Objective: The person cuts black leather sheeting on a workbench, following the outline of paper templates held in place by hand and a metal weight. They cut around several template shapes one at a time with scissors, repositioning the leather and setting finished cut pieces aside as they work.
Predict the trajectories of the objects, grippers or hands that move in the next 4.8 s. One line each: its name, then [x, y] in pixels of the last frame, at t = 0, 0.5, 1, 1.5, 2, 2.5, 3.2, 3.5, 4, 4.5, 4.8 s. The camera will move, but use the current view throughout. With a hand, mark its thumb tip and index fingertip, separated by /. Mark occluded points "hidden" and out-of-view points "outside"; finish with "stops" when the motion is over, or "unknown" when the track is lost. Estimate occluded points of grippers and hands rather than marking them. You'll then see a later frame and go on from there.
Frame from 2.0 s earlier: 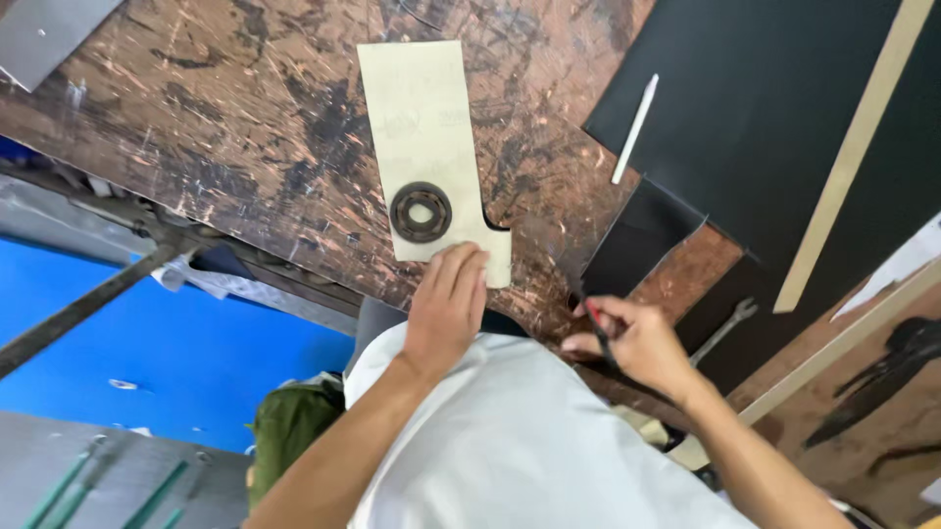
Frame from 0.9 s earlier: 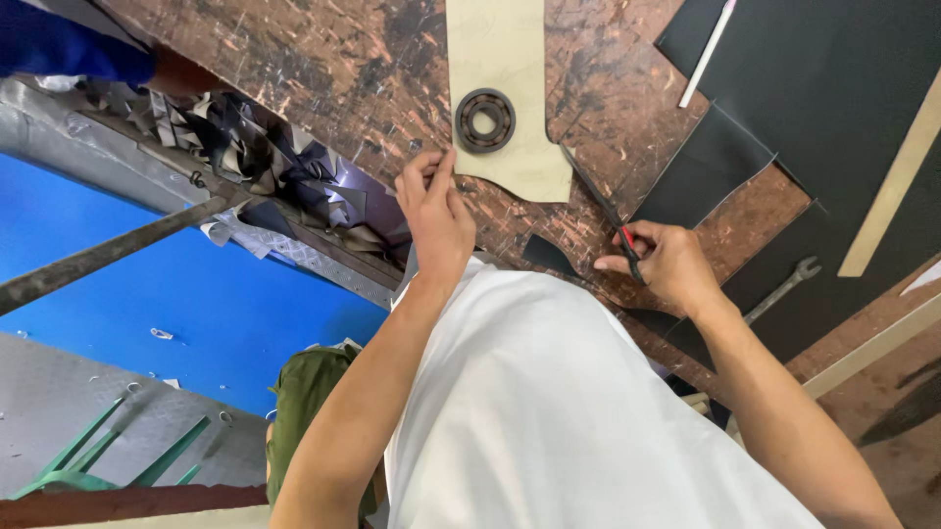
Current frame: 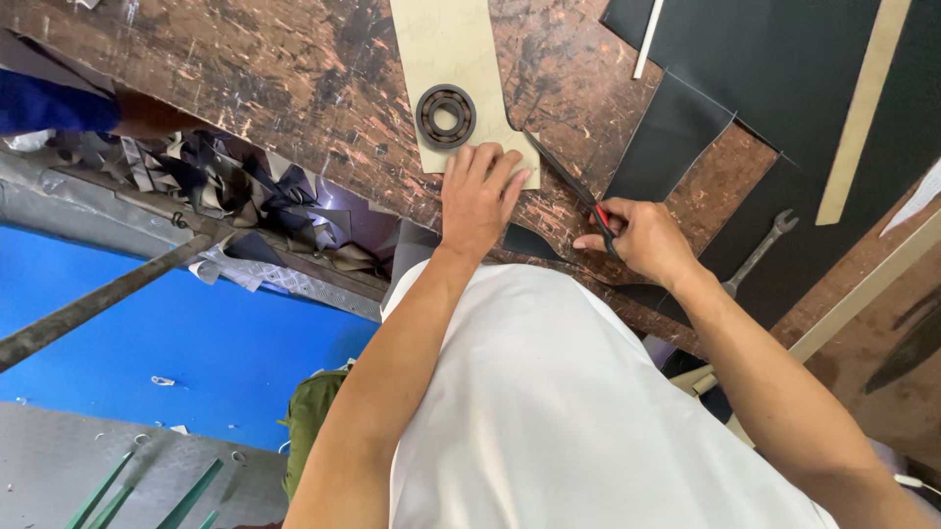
red-handled scissors: [584, 197] [589, 193] [605, 181] [606, 183] [607, 191] [629, 171] [629, 171] [627, 174] [627, 148] [618, 139] [619, 136]
U-shaped black leather piece with cream backing: [456, 71] [459, 61] [468, 57] [469, 54] [467, 53] [465, 53] [461, 59] stops
left hand: [525, 173]/[519, 155] [529, 172]/[533, 143] [542, 168]/[539, 156] [545, 165]/[550, 134] [542, 167]/[548, 130] [538, 164]/[543, 127] [535, 169]/[540, 130] [534, 170]/[538, 131] [535, 164]/[532, 127] [529, 162]/[526, 125] [529, 160]/[525, 124]
right hand: [574, 247]/[602, 226] [581, 242]/[608, 221] [600, 228]/[622, 202] [602, 224]/[625, 201] [601, 233]/[624, 216] [642, 223]/[651, 188] [643, 221]/[650, 186] [639, 222]/[642, 202] [665, 190]/[652, 179] [646, 180]/[641, 164] [647, 178]/[644, 160]

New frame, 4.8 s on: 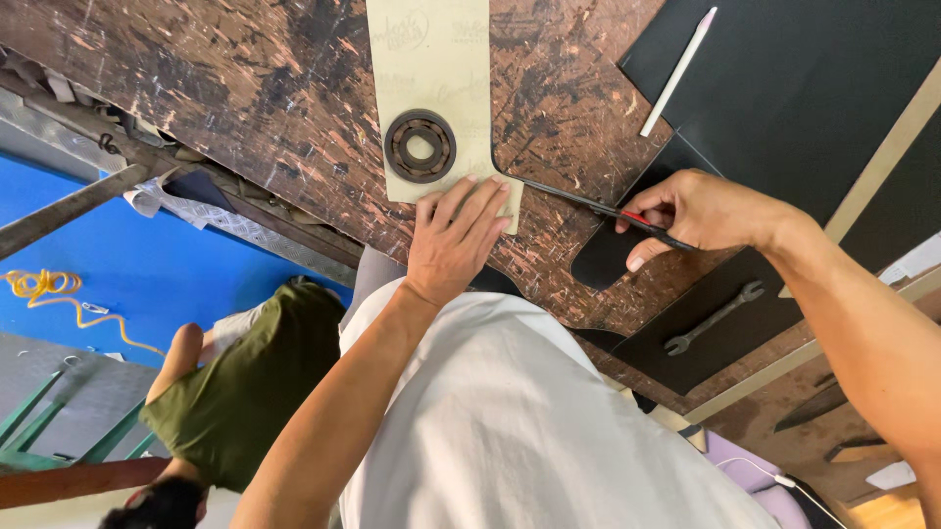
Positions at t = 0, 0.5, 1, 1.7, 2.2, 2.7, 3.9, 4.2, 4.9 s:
red-handled scissors: [606, 210] [601, 222] [583, 238] [546, 261] [524, 279] [508, 282] [495, 258] [493, 261] [490, 245]
U-shaped black leather piece with cream backing: [437, 88] [435, 90] [431, 98] [432, 107] [432, 110] [431, 101] [428, 78] [433, 73] [438, 66]
left hand: [505, 222]/[505, 185] [503, 221]/[501, 186] [500, 225]/[488, 190] [473, 224]/[486, 200] [477, 224]/[486, 202] [467, 223]/[481, 195] [449, 194]/[472, 141] [450, 192]/[469, 133] [450, 194]/[464, 123]
right hand: [625, 270]/[626, 237] [613, 278]/[616, 253] [589, 291]/[593, 269] [539, 316]/[545, 298] [500, 325]/[511, 305] [480, 321]/[494, 299] [459, 306]/[481, 288] [455, 301]/[477, 285] [448, 280]/[472, 259]

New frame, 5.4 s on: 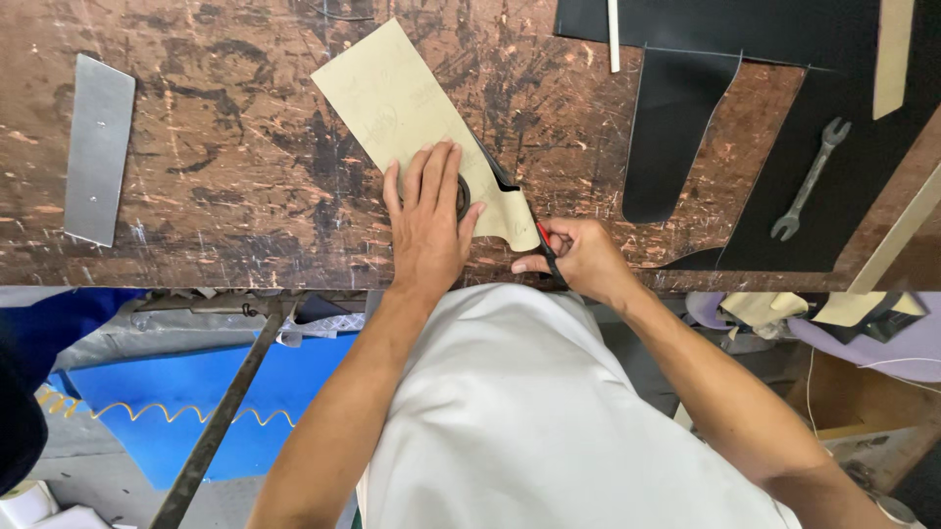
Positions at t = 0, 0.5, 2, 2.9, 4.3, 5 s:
red-handled scissors: [534, 220] [537, 222] [718, 248] [904, 160] outside outside
U-shaped black leather piece with cream backing: [418, 125] [424, 129] [413, 182] [608, 169] [496, 140] outside
round metal bearing weight: [440, 195] [440, 195] [258, 161] stops
white marking pen: [613, 32] [613, 32] [613, 32] [613, 32] [613, 32] outside
metal wrench: [810, 179] [810, 179] [810, 179] [871, 157] outside outside
left hand: [481, 207]/[455, 147] [481, 208]/[456, 149] [330, 153]/[319, 148] [793, 121]/[802, 69] [445, 165]/[390, 143] outside
right hand: [514, 267]/[522, 243] [515, 257]/[524, 233] [672, 287]/[699, 272] [843, 191]/[888, 174] [858, 130]/[878, 79] [670, 19]/[689, 21]

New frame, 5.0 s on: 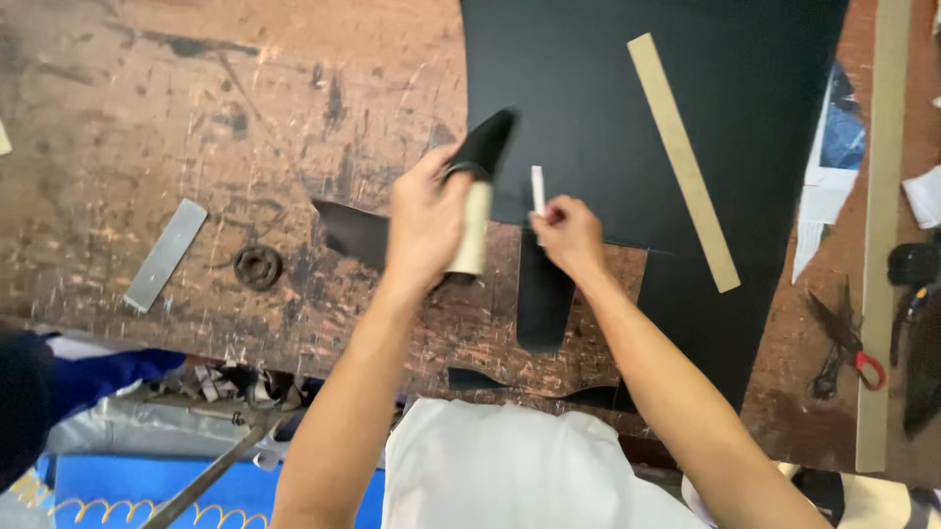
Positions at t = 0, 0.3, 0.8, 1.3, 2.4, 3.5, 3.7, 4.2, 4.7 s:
U-shaped black leather piece with cream backing: [448, 220] [608, 108] [559, 156] [558, 188] [560, 202] [558, 206] [556, 208] stops
white marking pen: [538, 194] [755, 243] [758, 262] [761, 279] stops
left hand: [468, 162]/[477, 137] [552, 27]/[572, 28] [502, 134]/[474, 88] [483, 172]/[474, 109] [532, 314]/[553, 269] [557, 261]/[553, 211] [560, 294]/[570, 246] [546, 331]/[572, 287] [538, 316]/[546, 275]
right hand: [530, 210]/[546, 212] [741, 248]/[747, 253] [732, 234]/[757, 221] [644, 180]/[663, 170] [633, 218]/[640, 188] [645, 188]/[656, 192] [643, 190]/[653, 197] [647, 192]/[658, 199] [564, 284]/[570, 290]

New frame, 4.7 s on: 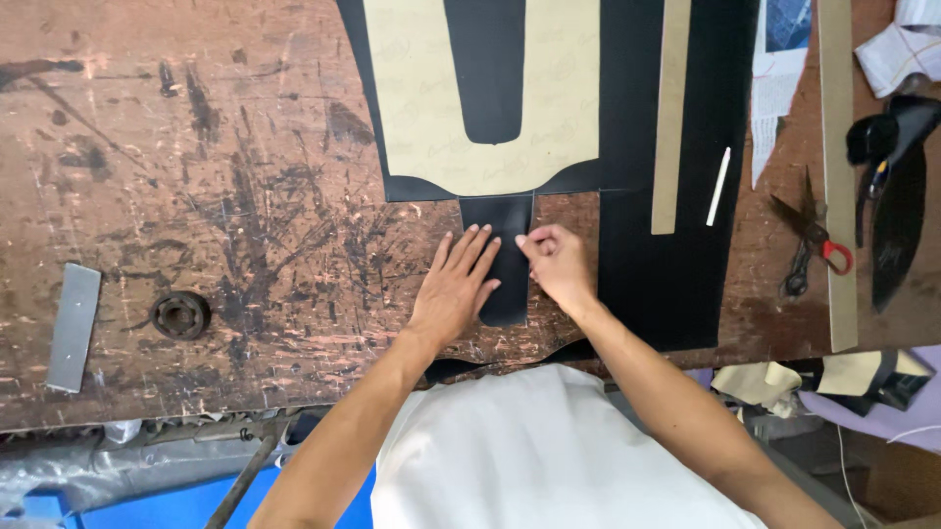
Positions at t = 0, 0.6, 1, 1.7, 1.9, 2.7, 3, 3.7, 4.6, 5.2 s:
U-shaped black leather piece with cream backing: [493, 168] [493, 168] [492, 169] [493, 169] [493, 169] [480, 165] [429, 146] [460, 177] [452, 187] [445, 265]
left hand: [498, 284]/[496, 239] [444, 195]/[450, 161] [393, 138]/[376, 110] [397, 134]/[376, 117] [396, 138]/[374, 119] [416, 151]/[395, 135] [370, 141]/[356, 124] [505, 299]/[495, 241] [435, 169]/[421, 142] [418, 244]/[414, 237]
right hand: [519, 241]/[527, 244] [554, 195]/[568, 201] [575, 128]/[603, 128] [570, 128]/[600, 115] [569, 129]/[599, 115] [476, 209]/[502, 145] [481, 208]/[470, 199] [518, 256]/[527, 222] [503, 231]/[517, 192] [498, 266]/[493, 235]

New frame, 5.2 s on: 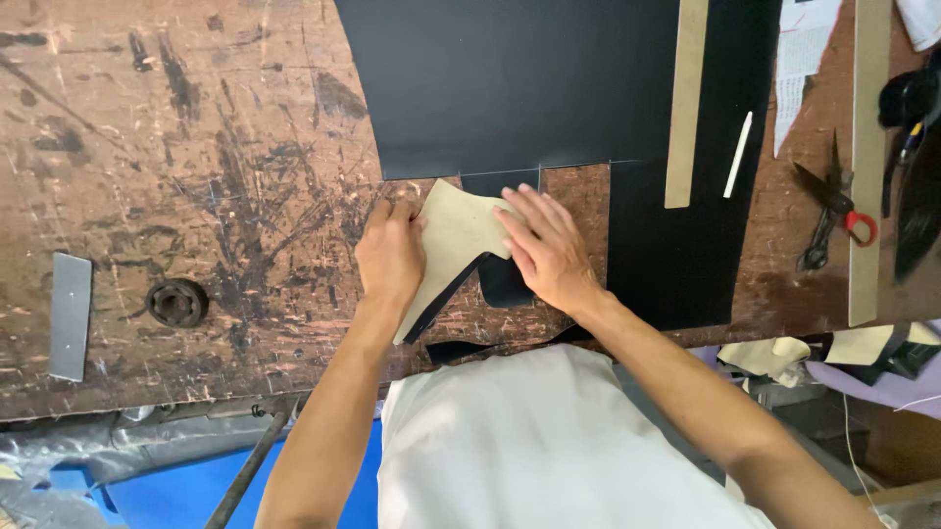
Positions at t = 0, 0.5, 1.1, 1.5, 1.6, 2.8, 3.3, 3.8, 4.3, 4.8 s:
red-handled scissors: [838, 201] [838, 201] [838, 201] [838, 201] [838, 201] [817, 227] [701, 259] [556, 281] [559, 290] [564, 292]
U-shaped black leather piece with cream backing: [448, 242] [453, 249] [453, 247] [429, 254] stops
left hand: [420, 221]/[415, 213] [425, 224]/[426, 199] [423, 226]/[424, 199] [490, 238]/[501, 208] [503, 241]/[513, 211] [514, 240]/[524, 217] [512, 244]/[528, 217] stops
right hand: [505, 243]/[499, 209] [494, 279]/[491, 226] [492, 276]/[490, 222] [497, 272]/[491, 224] [497, 270]/[491, 224] [781, 255]/[818, 239] [670, 295]/[673, 259] [533, 325]/[560, 320] [538, 337]/[553, 336] [544, 337]/[554, 333]

